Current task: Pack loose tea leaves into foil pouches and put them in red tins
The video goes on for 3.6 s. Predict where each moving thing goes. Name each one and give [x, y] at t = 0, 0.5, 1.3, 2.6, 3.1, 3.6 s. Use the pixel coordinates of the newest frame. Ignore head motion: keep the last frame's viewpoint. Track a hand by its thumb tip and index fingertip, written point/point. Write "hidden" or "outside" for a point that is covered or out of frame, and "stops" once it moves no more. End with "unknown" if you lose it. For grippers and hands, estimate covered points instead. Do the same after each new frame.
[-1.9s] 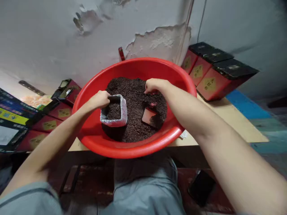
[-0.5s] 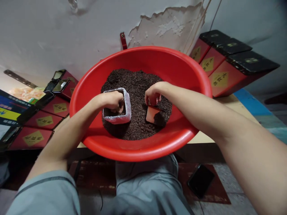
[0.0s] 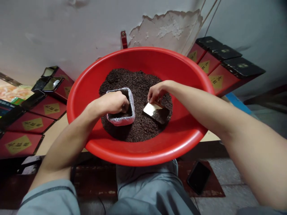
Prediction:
red square tea tin: [121, 109] [121, 109] [121, 109] [122, 105] [121, 115] [121, 115]
black and gold tin lid: [156, 112] [155, 70] [108, 102] [126, 85] [124, 95] [135, 41]
clear plastic liner bag: [122, 110] [122, 110] [122, 110] [123, 105] [121, 118] [121, 118]
left hand: [123, 109]/[126, 112] [121, 84]/[121, 86] [114, 107]/[116, 100] [126, 110]/[130, 105] [115, 102]/[118, 102] [124, 82]/[128, 82]
right hand: [149, 106]/[149, 104] [160, 56]/[158, 55] [101, 84]/[100, 87] [143, 89]/[148, 84] [145, 95]/[136, 94] [152, 53]/[152, 37]

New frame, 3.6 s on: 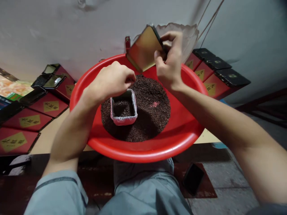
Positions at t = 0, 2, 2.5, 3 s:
black and gold tin lid: [145, 49] [130, 91] stops
left hand: [130, 84]/[133, 85] [128, 84]/[133, 82] [121, 77]/[127, 76] [116, 77]/[122, 77]

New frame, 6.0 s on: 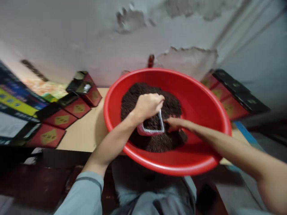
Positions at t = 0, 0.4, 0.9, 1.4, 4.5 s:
red square tea tin: [150, 123] [147, 121] [148, 115] [148, 109] [154, 116]
clear plastic liner bag: [151, 124] [148, 121] hidden hidden [154, 117]
left hand: [161, 102]/[161, 102] [153, 101]/[155, 100] [156, 102]/[159, 100] [152, 101]/[156, 102] unknown
right hand: [158, 129]/[158, 127] [166, 128]/[158, 122] [164, 98]/[161, 94] [165, 105]/[167, 99] unknown

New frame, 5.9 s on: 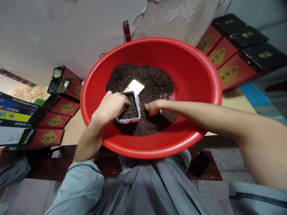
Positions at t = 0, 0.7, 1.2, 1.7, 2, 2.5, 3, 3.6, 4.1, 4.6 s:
red square tea tin: [129, 109] [125, 110] [125, 110] [125, 110] [126, 110] [124, 111] [121, 113] [121, 113] [123, 112] [125, 109]
clear plastic liner bag: [130, 109] [126, 111] [126, 111] [126, 111] [126, 110] [124, 112] [122, 114] [122, 114] [123, 112] [126, 110]
left hand: [126, 105]/[128, 107] [116, 81]/[120, 81] [113, 81]/[117, 80] [125, 93]/[127, 87] [128, 102]/[131, 93] [128, 102]/[130, 92] [125, 92]/[128, 85] [122, 83]/[126, 79] [130, 117]/[130, 86] [131, 111]/[127, 82]
right hand: [152, 118]/[147, 111] [120, 91]/[123, 81] [122, 101]/[116, 94] [127, 91]/[125, 85] [155, 83]/[155, 72] [156, 103]/[154, 96] [120, 94]/[125, 85] [122, 109]/[116, 99] [151, 80]/[148, 75] unknown

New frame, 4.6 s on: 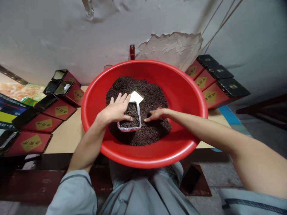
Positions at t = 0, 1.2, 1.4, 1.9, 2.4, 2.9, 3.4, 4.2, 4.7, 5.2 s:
left hand: [133, 119]/[131, 93] [122, 80]/[125, 77] [116, 76]/[123, 78] [115, 78]/[120, 78] [129, 108]/[129, 94] [134, 107]/[132, 94] [129, 98]/[128, 91] [132, 132]/[132, 118] [143, 135]/[135, 111] [141, 133]/[135, 107]

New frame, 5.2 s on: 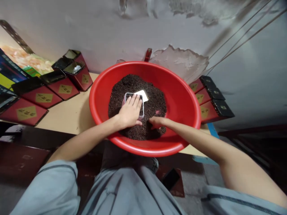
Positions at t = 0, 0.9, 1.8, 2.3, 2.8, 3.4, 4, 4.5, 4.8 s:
clear plastic liner bag: [134, 106] [133, 110] [134, 109] [132, 106] [132, 107] [136, 99] [134, 100] [131, 103] [132, 110]
left hand: [141, 126]/[142, 102] [125, 108]/[127, 95] [126, 104]/[127, 98] [130, 95]/[140, 98] [122, 95]/[123, 105] [112, 97]/[111, 77] [135, 99]/[138, 98] [133, 108]/[134, 97] [125, 115]/[129, 98]
right hand: [153, 129]/[151, 127] [140, 97]/[134, 98] [149, 95]/[144, 91] [141, 101]/[136, 108] [141, 98]/[142, 104] [165, 89]/[168, 81] [126, 106]/[123, 93] [130, 98]/[130, 98] [129, 105]/[129, 103]

